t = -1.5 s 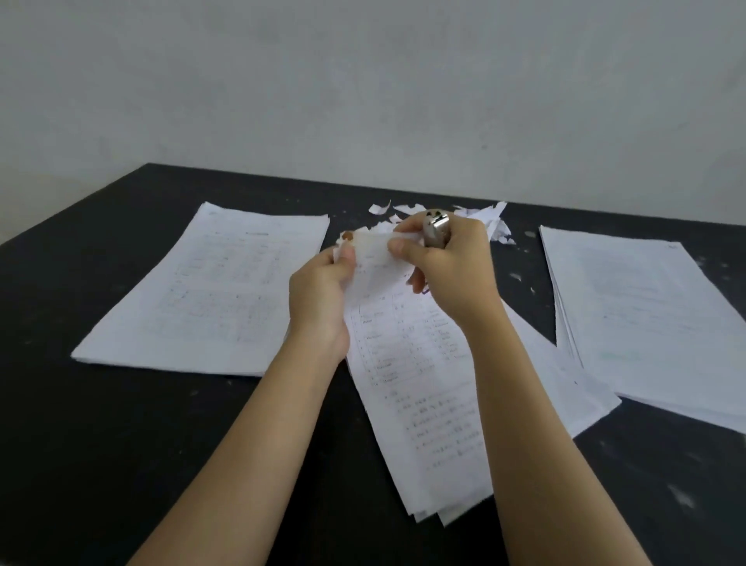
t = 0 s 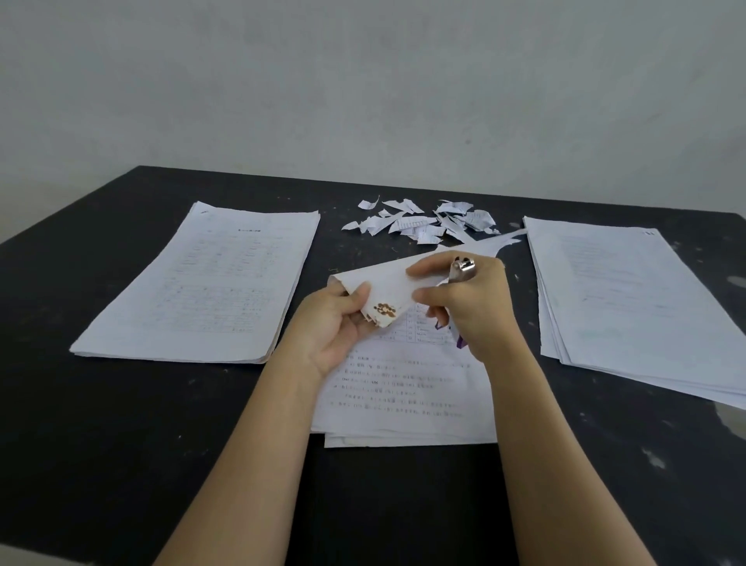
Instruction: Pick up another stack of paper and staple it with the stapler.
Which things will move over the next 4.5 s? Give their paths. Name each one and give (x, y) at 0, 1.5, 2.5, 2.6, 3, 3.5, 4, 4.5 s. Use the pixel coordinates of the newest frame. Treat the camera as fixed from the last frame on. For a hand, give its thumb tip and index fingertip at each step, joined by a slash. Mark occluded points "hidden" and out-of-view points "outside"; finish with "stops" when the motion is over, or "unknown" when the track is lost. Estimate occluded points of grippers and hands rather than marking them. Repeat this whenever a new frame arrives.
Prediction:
purple and silver stapler: (460, 286) (473, 291) (477, 255) (468, 247) (455, 245) (467, 236) (507, 334) (366, 297)
paper stack with rust-stained corner: (408, 356) (410, 358) (409, 348) (407, 352) (414, 354) (413, 356) (403, 305) (266, 240)
left hand: (373, 289)/(379, 276) (388, 307)/(384, 268) (366, 246)/(350, 215) (368, 240)/(384, 240) (366, 238)/(388, 251) (380, 257)/(374, 256) (331, 239)/(335, 249) (184, 237)/(174, 226)
right hand: (418, 296)/(412, 279) (422, 306)/(418, 279) (423, 238)/(431, 250) (418, 235)/(424, 254) (413, 241)/(422, 263) (426, 221)/(430, 247) (441, 301)/(479, 310) (325, 258)/(336, 259)

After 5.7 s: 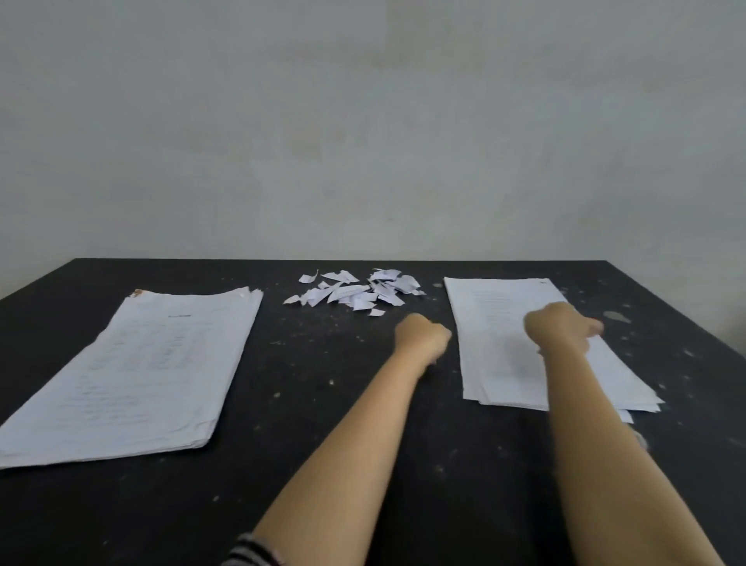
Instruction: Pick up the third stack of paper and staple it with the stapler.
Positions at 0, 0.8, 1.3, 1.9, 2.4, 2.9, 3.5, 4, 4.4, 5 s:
purple and silver stapler: hidden (581, 347) (494, 295) (460, 282) (439, 338) (351, 294) (312, 251) (311, 256) (311, 251) (320, 249)
paper stack with green smudge: (530, 342) (477, 299) (377, 267) (359, 258) (356, 372) (356, 380) (351, 365) (349, 364) (352, 364) (356, 365)
left hand: (445, 332)/(439, 340) (424, 317)/(420, 284) (322, 246)/(300, 228) (273, 179)/(270, 187) (265, 290)/(263, 279) (266, 301)/(272, 304) (285, 299)/(290, 306) (292, 297)/(287, 294) (287, 297)/(289, 294) (282, 297)/(295, 310)
right hand: (548, 327)/(555, 328) (528, 315)/(543, 323) (443, 261)/(456, 254) (424, 238)/(426, 241) (407, 317)/(422, 313) (340, 280)/(337, 275) (302, 222)/(303, 263) (297, 233)/(309, 276) (295, 228)/(304, 269) (331, 208)/(311, 239)

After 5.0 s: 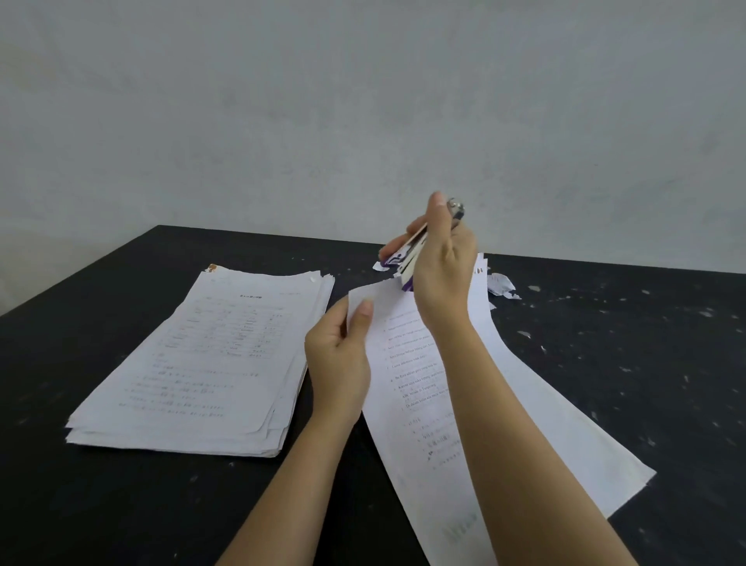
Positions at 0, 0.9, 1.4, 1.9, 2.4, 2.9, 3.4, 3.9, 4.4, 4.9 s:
purple and silver stapler: (417, 245) (412, 252) (416, 258) (427, 258) (405, 261) (414, 252) (430, 248) (412, 266) (437, 253) (437, 298)
paper stack with green smudge: (464, 405) (473, 415) stops
left hand: (366, 298)/(382, 317) (388, 306)/(383, 310) (390, 307)/(383, 314) (377, 303)/(377, 303) (390, 306)/(395, 302) (393, 304)/(389, 296) (410, 312)/(403, 303) (379, 307)/(381, 303) (366, 303)/(369, 296) (381, 316)/(366, 296)
right hand: (438, 194)/(407, 232) (391, 227)/(404, 282) (403, 220)/(409, 280) (434, 212)/(416, 250) (401, 212)/(389, 266) (391, 220)/(406, 281) (399, 233)/(425, 272) (406, 214)/(397, 261) (430, 201)/(419, 238) (410, 309)/(414, 301)

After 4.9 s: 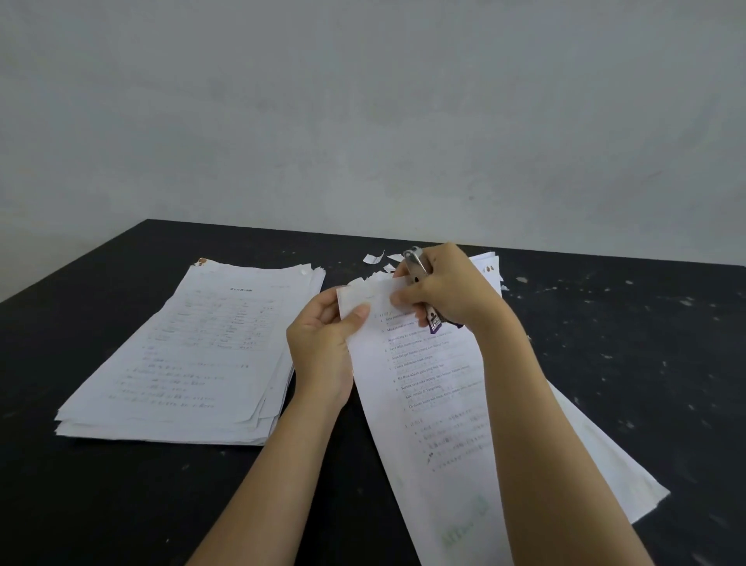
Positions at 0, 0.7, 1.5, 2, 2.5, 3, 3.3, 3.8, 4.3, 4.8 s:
purple and silver stapler: (424, 288) (436, 335) (399, 347) (390, 337) (383, 315) (394, 317) (385, 316) (387, 315) (384, 307) (419, 318)
paper stack with green smudge: (460, 406) (473, 434) (469, 414) (467, 413) (474, 422) (474, 423) (475, 423) (477, 426) (491, 438) (470, 448)
left hand: (369, 306)/(354, 286) (390, 344)/(402, 335) (354, 304)/(367, 298) (361, 305)/(377, 303) (368, 305)/(387, 315) (365, 307)/(386, 314) (368, 304)/(383, 323) (366, 312)/(383, 325) (367, 323)/(380, 344) (403, 337)/(403, 327)
right hand: (399, 300)/(402, 291) (430, 345)/(430, 331) (371, 317)/(370, 312) (373, 317)/(377, 315) (364, 302)/(378, 308) (375, 310)/(375, 297) (381, 311)/(379, 307) (375, 309)/(382, 306) (371, 302)/(376, 307) (400, 300)/(401, 299)

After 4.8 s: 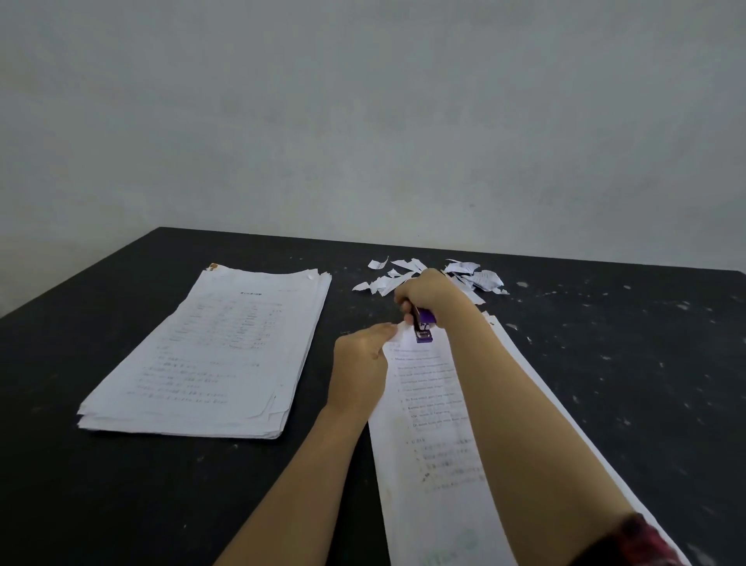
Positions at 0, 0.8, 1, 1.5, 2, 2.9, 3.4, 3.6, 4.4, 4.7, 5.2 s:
purple and silver stapler: (422, 320) (540, 365) (566, 342) (587, 311) (570, 302) (460, 318) (409, 251) (403, 259) (418, 258) (419, 263) (424, 265)
paper stack with green smudge: (472, 443) (448, 409) (454, 384) (448, 283) (446, 280) (457, 407) (472, 400) (472, 401) (474, 406) stops
left hand: (407, 337)/(406, 328) (357, 308)/(365, 304) (374, 272)/(389, 279) (352, 188)/(361, 187) (356, 173)/(366, 167) (366, 327)/(375, 321) (385, 314)/(386, 301) (378, 305)/(384, 298) (397, 292)/(392, 293) (433, 303)/(411, 284) (435, 308)/(416, 288)
right hand: (404, 303)/(405, 302) (484, 347)/(519, 344) (517, 309)/(551, 312) (540, 263)/(554, 229) (533, 249)/(537, 235) (457, 299)/(448, 298) (414, 225)/(401, 244) (409, 227)/(395, 250) (401, 242)/(409, 290) (396, 257)/(413, 291) (401, 270)/(417, 292)

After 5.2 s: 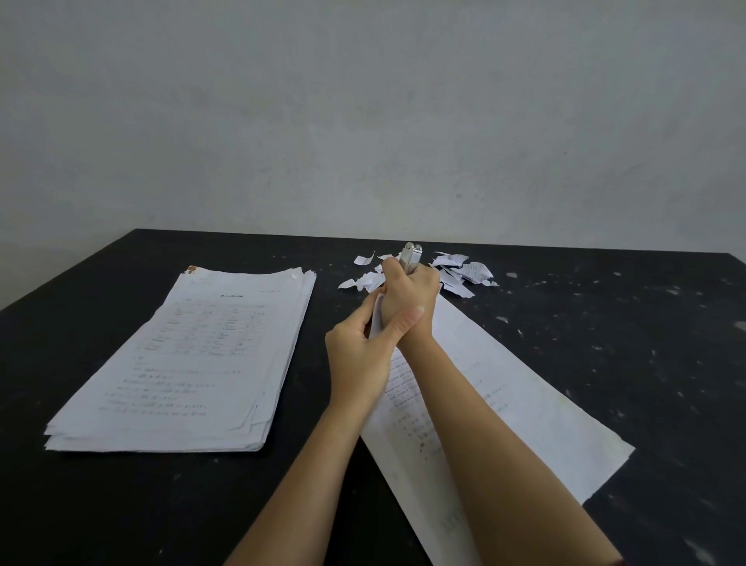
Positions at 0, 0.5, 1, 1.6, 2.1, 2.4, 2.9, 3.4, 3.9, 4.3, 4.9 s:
purple and silver stapler: (408, 260) (390, 277) (399, 264) (388, 266) (403, 262) (392, 268) (386, 270) (394, 259) (394, 258) (393, 262) (381, 287)
left hand: (419, 306)/(400, 285) (353, 296)/(372, 300) (353, 299)/(371, 304) (373, 300)/(373, 306) (358, 296)/(357, 302) (367, 298)/(364, 303) (370, 296)/(370, 300) (412, 308)/(396, 288) (399, 307)/(386, 286) (346, 301)/(367, 305) (357, 318)/(346, 298)
right hand: (385, 267)/(402, 289) (387, 247)/(380, 272) (422, 217)/(388, 251) (376, 230)/(390, 282) (413, 218)/(389, 257) (403, 219)/(379, 261) (382, 230)/(376, 288) (361, 254)/(390, 290) (373, 263)/(385, 286) (399, 224)/(384, 254) (366, 305)/(374, 307)

